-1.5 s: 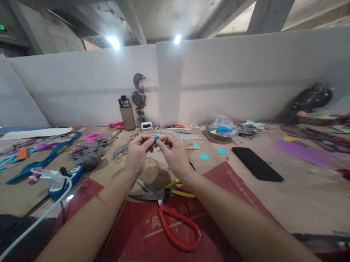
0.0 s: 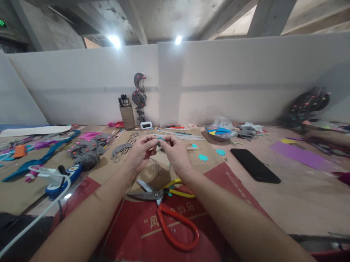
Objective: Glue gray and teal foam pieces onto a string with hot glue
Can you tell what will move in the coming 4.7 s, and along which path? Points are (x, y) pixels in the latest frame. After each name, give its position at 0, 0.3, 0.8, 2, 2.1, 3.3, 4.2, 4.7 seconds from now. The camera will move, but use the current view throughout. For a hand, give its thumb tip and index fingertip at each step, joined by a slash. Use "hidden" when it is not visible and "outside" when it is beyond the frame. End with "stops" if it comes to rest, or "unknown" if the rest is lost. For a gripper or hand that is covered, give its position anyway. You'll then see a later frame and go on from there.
teal and gray foam piece on string: (159, 140) (157, 141) (156, 143) (157, 148) (158, 149) (157, 154) (158, 151) (160, 153)
left hand: (158, 140)/(156, 140) (156, 139)/(153, 140) (156, 139)/(153, 140) (159, 145)/(156, 145) (159, 146)/(157, 146) (159, 151)/(156, 151) (157, 144)/(158, 146) (160, 154)/(162, 150)
right hand: (159, 140)/(160, 141) (158, 142)/(159, 139) (160, 141)/(161, 139) (159, 143)/(160, 147) (159, 144)/(160, 147) (159, 149)/(159, 153) (161, 146)/(162, 150) (162, 148)/(162, 151)

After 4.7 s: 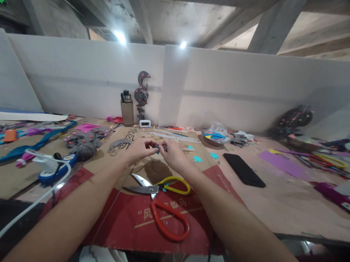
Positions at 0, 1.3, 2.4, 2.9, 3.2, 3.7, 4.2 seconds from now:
teal and gray foam piece on string: (157, 150) (148, 137) (122, 120) (146, 134) stops
blue hot glue gun: (178, 149) (178, 149) hidden hidden (176, 131) (162, 132) (161, 134)
left hand: (158, 150)/(160, 147) (148, 135)/(146, 136) (118, 120)/(118, 119) (144, 132)/(143, 132) stops
right hand: (160, 146)/(159, 148) (156, 148)/(153, 151) (159, 144)/(160, 151) unknown

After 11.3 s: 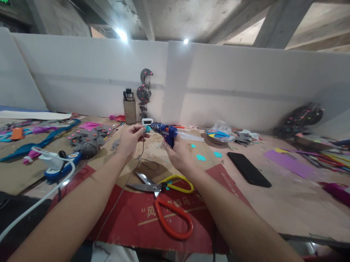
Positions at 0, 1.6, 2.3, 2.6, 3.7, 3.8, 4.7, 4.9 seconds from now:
teal and gray foam piece on string: (148, 129) (155, 135) (161, 137) stops
blue hot glue gun: (166, 131) (171, 143) (183, 146) hidden hidden hidden hidden hidden
left hand: (147, 128)/(145, 128) (154, 134)/(152, 134) (159, 139)/(159, 136) stops
right hand: (164, 141)/(163, 135) (170, 148)/(175, 150) (156, 142)/(164, 138) (160, 139)/(162, 141) (164, 140)/(166, 139) (165, 138)/(165, 139) (163, 139)/(162, 142) (163, 138)/(163, 143)

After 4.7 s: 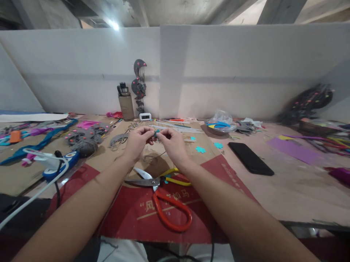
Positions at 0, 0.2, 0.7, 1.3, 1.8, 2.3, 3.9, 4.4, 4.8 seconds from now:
teal and gray foam piece on string: (156, 133) (157, 134) (157, 134) (157, 136) (157, 137) (154, 138) (141, 123) stops
blue hot glue gun: hidden hidden hidden hidden hidden hidden (169, 141) (174, 118) (160, 124)
left hand: (156, 131)/(155, 132) (156, 132)/(156, 132) (156, 132)/(155, 133) (156, 133)/(155, 134) (158, 134)/(157, 136) (155, 133)/(154, 137) (138, 121)/(139, 122) stops
right hand: (158, 133)/(158, 136) (158, 133)/(159, 137) (158, 133)/(159, 137) (157, 133)/(159, 135) (158, 135)/(160, 139) (156, 136)/(157, 139) (172, 146)/(178, 147) (172, 131)/(172, 125) (161, 135)/(159, 130)

